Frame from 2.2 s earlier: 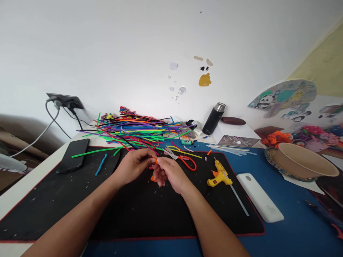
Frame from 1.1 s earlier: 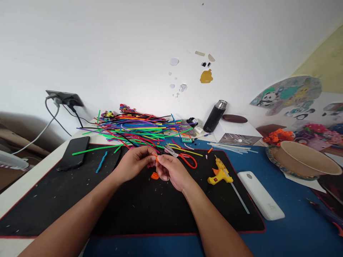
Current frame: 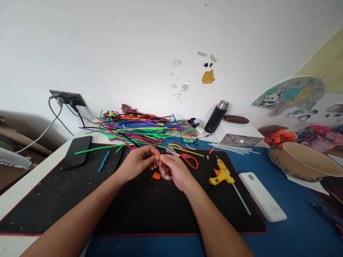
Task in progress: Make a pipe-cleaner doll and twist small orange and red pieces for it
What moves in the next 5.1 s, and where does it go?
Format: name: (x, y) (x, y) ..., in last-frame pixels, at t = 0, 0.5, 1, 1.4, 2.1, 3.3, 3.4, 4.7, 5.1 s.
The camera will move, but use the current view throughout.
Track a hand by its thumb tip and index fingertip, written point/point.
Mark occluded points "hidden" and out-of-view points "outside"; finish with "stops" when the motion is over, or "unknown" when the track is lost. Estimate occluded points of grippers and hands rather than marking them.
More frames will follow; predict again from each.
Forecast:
small orange pipe-cleaner piece: (160, 158) (160, 155) (159, 155) (159, 156) (158, 155) (159, 160) (157, 164) (159, 170) (159, 170)
left hand: (162, 157)/(159, 158) (162, 154)/(158, 156) (162, 159)/(162, 155) (162, 157)/(160, 156) (162, 158)/(162, 155) (161, 158)/(157, 163) (158, 152)/(155, 158) (154, 146)/(152, 151) (155, 147)/(152, 153)
right hand: (161, 154)/(161, 166) (162, 151)/(161, 163) (162, 153)/(163, 162) (163, 152)/(164, 162) (160, 155)/(161, 160) (160, 161)/(160, 164) (159, 164)/(160, 167) (167, 155)/(166, 160) (165, 159)/(163, 161)

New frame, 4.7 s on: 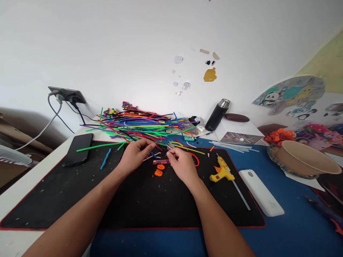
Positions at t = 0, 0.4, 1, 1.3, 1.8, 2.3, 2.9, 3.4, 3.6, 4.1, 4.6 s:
small orange pipe-cleaner piece: (161, 167) (161, 167) (160, 167) (161, 167) (161, 167) (162, 158) (162, 156) (162, 157) (162, 157) (162, 153) (161, 154)
left hand: (156, 144)/(154, 149) (157, 145)/(153, 150) (158, 164)/(160, 165) (158, 165)/(160, 167) (158, 166)/(159, 168) (162, 158)/(160, 158) (161, 153)/(159, 154) (163, 156)/(160, 157) (164, 156)/(160, 157) (164, 155)/(162, 153) (164, 155)/(160, 158)
right hand: (169, 153)/(167, 157) (167, 157)/(165, 159) (165, 164)/(165, 166) (165, 166)/(164, 165) (163, 167)/(163, 166) (163, 158)/(163, 160) stops

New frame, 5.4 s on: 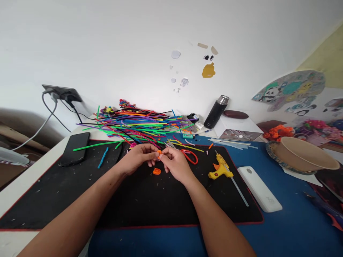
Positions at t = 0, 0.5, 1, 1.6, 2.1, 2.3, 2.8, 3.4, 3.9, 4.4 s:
small orange pipe-cleaner piece: (159, 152) (157, 154) (158, 151) (157, 157) (158, 163) stops
left hand: (162, 154)/(159, 156) (159, 153)/(157, 154) (162, 154)/(158, 155) (158, 147)/(155, 149) (157, 152)/(156, 154) (157, 158)/(159, 160) (157, 163)/(155, 166) (157, 164)/(157, 167) (156, 162)/(155, 165) (155, 166)/(153, 169)
right hand: (159, 156)/(161, 159) (156, 154)/(158, 158) (158, 154)/(160, 158) (160, 159)/(161, 163) (163, 164)/(162, 165) (161, 164)/(161, 165) (162, 164)/(162, 164) (162, 164)/(162, 165) (162, 162)/(162, 164) (162, 157)/(160, 158)

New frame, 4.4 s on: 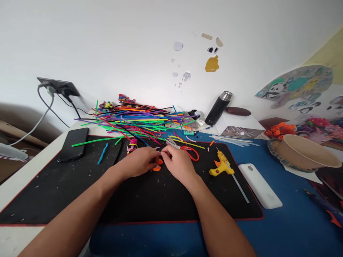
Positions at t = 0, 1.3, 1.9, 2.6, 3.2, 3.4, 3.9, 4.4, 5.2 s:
small orange pipe-cleaner piece: (156, 168) (157, 168) (159, 148) stops
left hand: (156, 163)/(154, 165) (154, 168)/(156, 168) (161, 150)/(159, 150) (162, 152)/(159, 152) (163, 151)/(159, 151) (164, 151)/(163, 145) (164, 151)/(162, 150) (164, 152)/(161, 150) (165, 153)/(165, 148)

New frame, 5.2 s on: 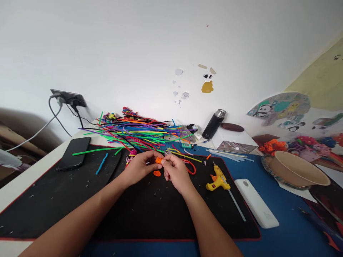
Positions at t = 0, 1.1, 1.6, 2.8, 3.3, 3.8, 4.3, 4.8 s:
left hand: (163, 165)/(163, 160) (162, 164)/(161, 164) (160, 162)/(161, 159) (161, 160)/(159, 163) (158, 157)/(157, 159) (160, 158)/(158, 161) (162, 166)/(164, 161) (162, 165)/(161, 166)

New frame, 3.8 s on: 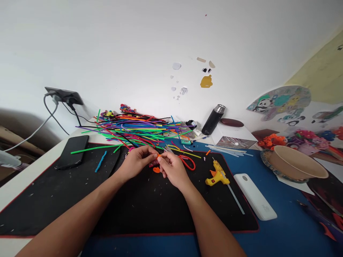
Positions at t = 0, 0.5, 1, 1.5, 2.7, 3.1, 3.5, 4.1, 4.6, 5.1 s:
small orange pipe-cleaner piece: (156, 170) (156, 170) (156, 170) (156, 170) (156, 170) (157, 170) (157, 172) (158, 177) stops
small orange pipe-cleaner piece: (159, 156) (159, 158) (156, 159) (156, 160) (158, 158) (160, 162) (160, 165) (159, 168) (160, 167) (158, 170)
left hand: (159, 155)/(157, 157) (162, 163)/(163, 157) (161, 162)/(161, 162) (161, 161)/(160, 162) (160, 160)/(160, 159) (158, 169)/(156, 167) (154, 171)/(155, 172) (157, 169)/(154, 171) (156, 163)/(157, 163) (156, 168)/(157, 171)
right hand: (158, 158)/(158, 161) (160, 157)/(162, 161) (158, 159)/(159, 164) (157, 159)/(159, 163) (160, 157)/(160, 160) (164, 162)/(163, 164) (165, 164)/(163, 168) (163, 166)/(163, 169) (166, 162)/(163, 165) (163, 166)/(161, 171)

